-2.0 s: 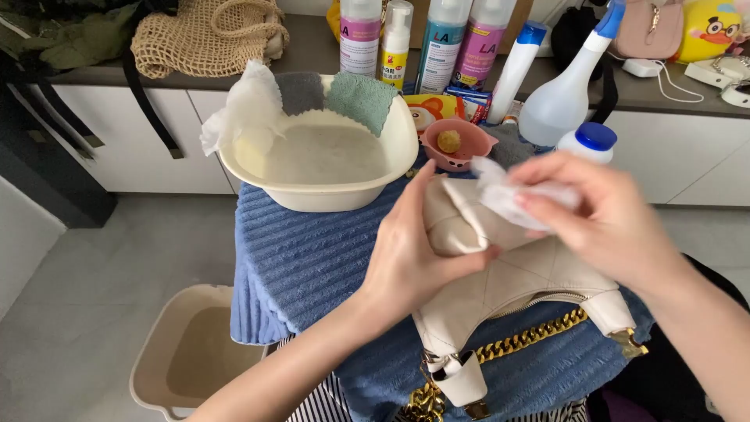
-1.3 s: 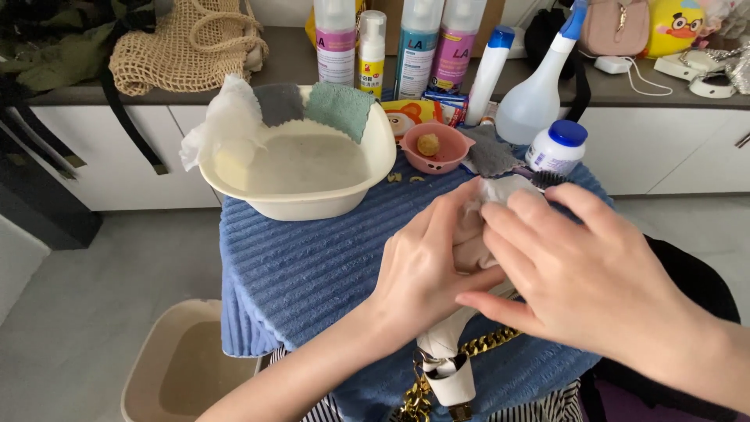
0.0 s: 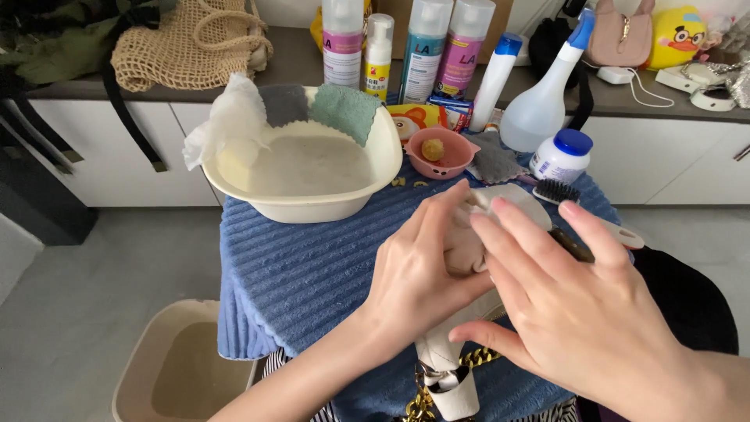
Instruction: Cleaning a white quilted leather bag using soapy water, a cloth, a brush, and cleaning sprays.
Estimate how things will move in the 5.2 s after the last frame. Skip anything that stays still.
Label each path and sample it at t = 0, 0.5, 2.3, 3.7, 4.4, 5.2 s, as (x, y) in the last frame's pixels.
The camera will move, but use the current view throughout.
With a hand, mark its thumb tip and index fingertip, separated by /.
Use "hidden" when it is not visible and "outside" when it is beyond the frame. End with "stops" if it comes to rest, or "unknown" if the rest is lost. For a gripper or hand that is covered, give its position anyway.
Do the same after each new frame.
white quilted leather bag with gold chain: (483, 272) (495, 284) (462, 257) (462, 257) (485, 261) (527, 236)
white cleaning wipe: (498, 205) (479, 239) (512, 244) (544, 221) (556, 182) (559, 169)
left hand: (495, 270)/(463, 183) (489, 274)/(454, 190) (171, 388)/(183, 369) unknown
right hand: (449, 335)/(503, 249) (505, 268)/(506, 256) (506, 293)/(496, 246) (561, 225)/(538, 214) (546, 188)/(547, 182) (586, 186)/(555, 160)

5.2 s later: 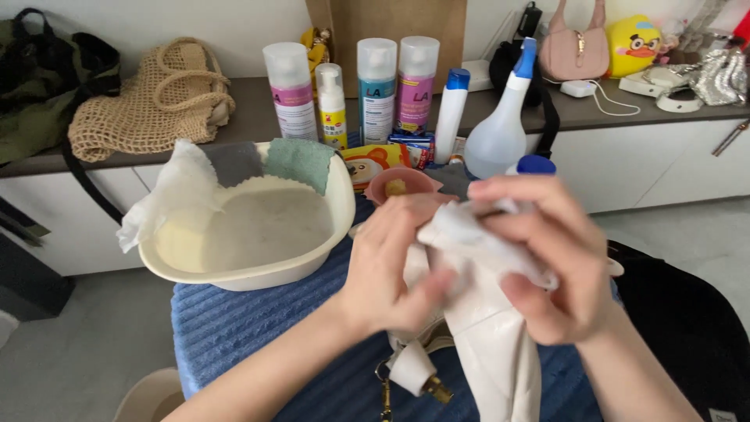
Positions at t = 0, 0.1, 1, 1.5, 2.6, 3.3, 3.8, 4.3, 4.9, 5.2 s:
white quilted leather bag with gold chain: (475, 302) (469, 316) (476, 321) (478, 324) (457, 317) (416, 308) (415, 305) (436, 292) (493, 275) (512, 248)
white cleaning wipe: (483, 240) (466, 243) (507, 211) (443, 245) (409, 220) (377, 272) (362, 298) (441, 309) hidden hidden
left hand: (445, 253)/(445, 209) (465, 283)/(440, 213) (467, 285)/(417, 246) (452, 284)/(422, 239) (415, 244)/(396, 243) (364, 216)/(364, 221) (365, 228)/(361, 237) (414, 219)/(406, 205) (514, 230)/(478, 203) (456, 237)/(456, 189)
right hand: (509, 265)/(482, 227) (504, 249)/(463, 232) (504, 225)/(524, 211) (455, 246)/(464, 234) (468, 283)/(422, 237) (422, 353)/(396, 289) (411, 336)/(389, 278) (471, 345)/(467, 300) (529, 308)/(536, 285) (595, 235)/(593, 229)

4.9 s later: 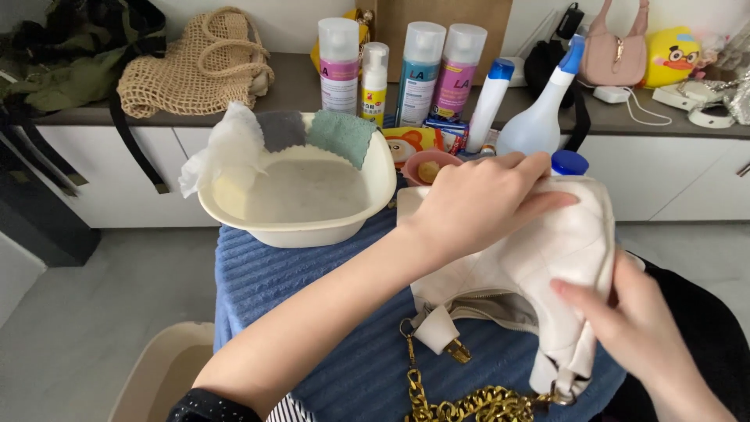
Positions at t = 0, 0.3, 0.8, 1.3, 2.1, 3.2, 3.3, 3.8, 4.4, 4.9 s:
white quilted leather bag with gold chain: (527, 252) (547, 229) (650, 183) (478, 269) (454, 275) (444, 293) (445, 292) (454, 288) (445, 295) (444, 288)
white cleaning wipe: hidden hidden hidden (439, 265) (405, 338) (458, 326) (423, 362) (420, 381) (473, 286) (489, 254)
left hand: (566, 202)/(528, 179) (501, 211)/(505, 166) (459, 218)/(450, 191) (380, 238)/(402, 246) (412, 362)/(383, 277) (414, 369)/(382, 279) stops
right hand: (560, 283)/(567, 265) (630, 222)/(626, 218) (663, 176)/(693, 147) (407, 340)/(404, 290) (423, 400)/(406, 325) (437, 375)/(462, 323) outside/(414, 355) outside/(413, 373) (454, 328)/(480, 289) (454, 293)/(482, 257)

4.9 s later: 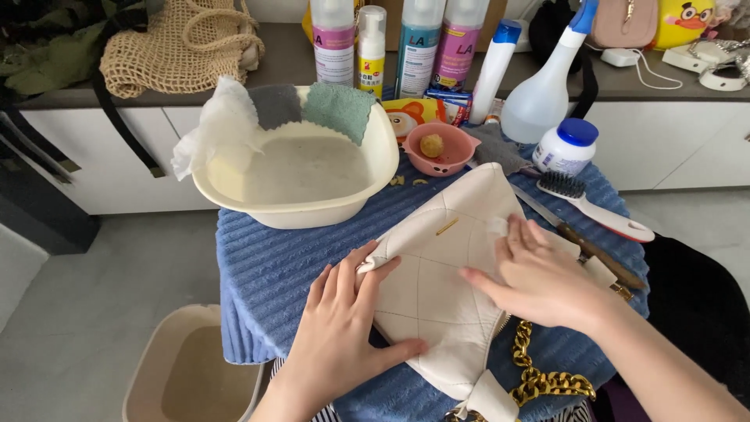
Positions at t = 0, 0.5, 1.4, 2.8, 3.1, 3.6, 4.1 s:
white cleaning wipe: (500, 231) (491, 150) (387, 259) (432, 318) (502, 267) (503, 227) (438, 249)
left hand: (424, 348)/(393, 259) (424, 348)/(392, 262) (420, 349)/(379, 277) (416, 346)/(377, 253) (415, 344)/(394, 264) (414, 347)/(385, 256) (416, 346)/(383, 255)
right hand: (464, 271)/(492, 233) (461, 179)/(470, 158) (409, 283)/(365, 257) (453, 341)/(431, 330) (479, 287)/(497, 251) (459, 267)/(501, 252) (425, 303)/(425, 247)

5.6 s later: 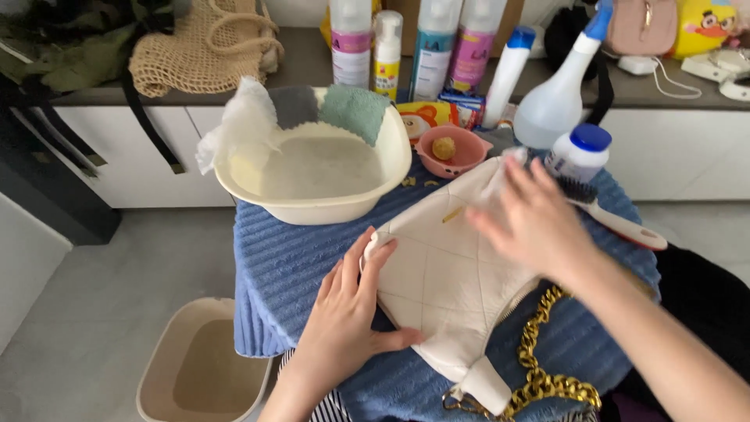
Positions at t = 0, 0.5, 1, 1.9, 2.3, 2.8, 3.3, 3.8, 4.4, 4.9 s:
white quilted leather bag with gold chain: (457, 260) (469, 258) (476, 259) (475, 268) (462, 270) (470, 270) (476, 264) (473, 208) (505, 212) (475, 221)
white cleaning wipe: (509, 168) (405, 278) (374, 257) (410, 243) (492, 254) (464, 311) (465, 291) (504, 212) (555, 129) (481, 145)
left hand: (423, 338)/(393, 245) (424, 335)/(390, 244) (423, 337)/(381, 247) (421, 337)/(393, 257) (423, 340)/(392, 258) (416, 343)/(394, 269) outside/(498, 363) (526, 298)/(514, 249) (510, 172)/(489, 177) (503, 206)/(476, 196)
right hand: (467, 212)/(492, 173) (419, 295)/(394, 258) (400, 265)/(373, 247) (429, 315)/(413, 231) (490, 288)/(483, 266) (494, 340)/(477, 335) (495, 331)/(470, 312) (522, 254)/(508, 240) (590, 129)/(589, 116) (495, 147)/(486, 144)

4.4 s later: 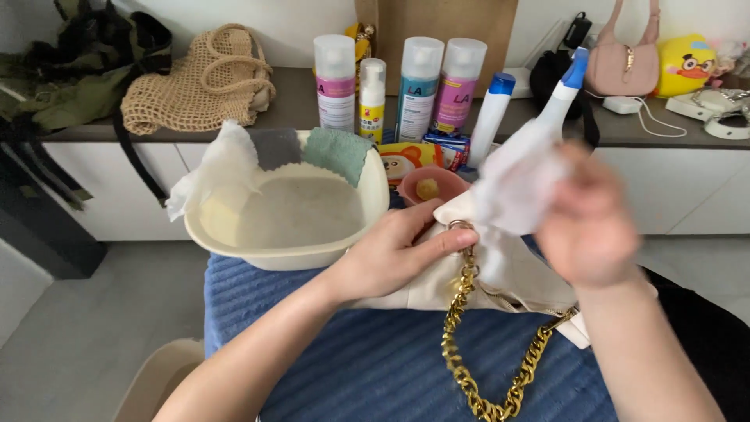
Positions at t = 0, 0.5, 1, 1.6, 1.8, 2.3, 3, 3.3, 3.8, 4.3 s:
white quilted leather bag with gold chain: (469, 275) (439, 282) (428, 287) (428, 285) (431, 285) (425, 277) (429, 281) (431, 282) (428, 283) (434, 288)
white cleaning wipe: (516, 190) (448, 197) (415, 213) (438, 229) (467, 229) (463, 222) (445, 226) stops
left hand: (470, 235)/(453, 235) (466, 270)/(443, 253) (448, 259)/(447, 244) (441, 266)/(448, 273) (446, 257)/(454, 245) (430, 228)/(413, 203) (430, 238)/(417, 214) (436, 259)/(429, 215) (418, 217)/(449, 205) (445, 247)/(452, 202)
right hand: (551, 190)/(548, 178) (462, 200)/(453, 196) (443, 236)/(414, 232) (443, 221)/(473, 255) (499, 196)/(489, 220) (489, 211)/(443, 210) (442, 231)/(436, 211) (438, 229)/(432, 206) (452, 231)/(437, 213) (430, 250)/(429, 239)

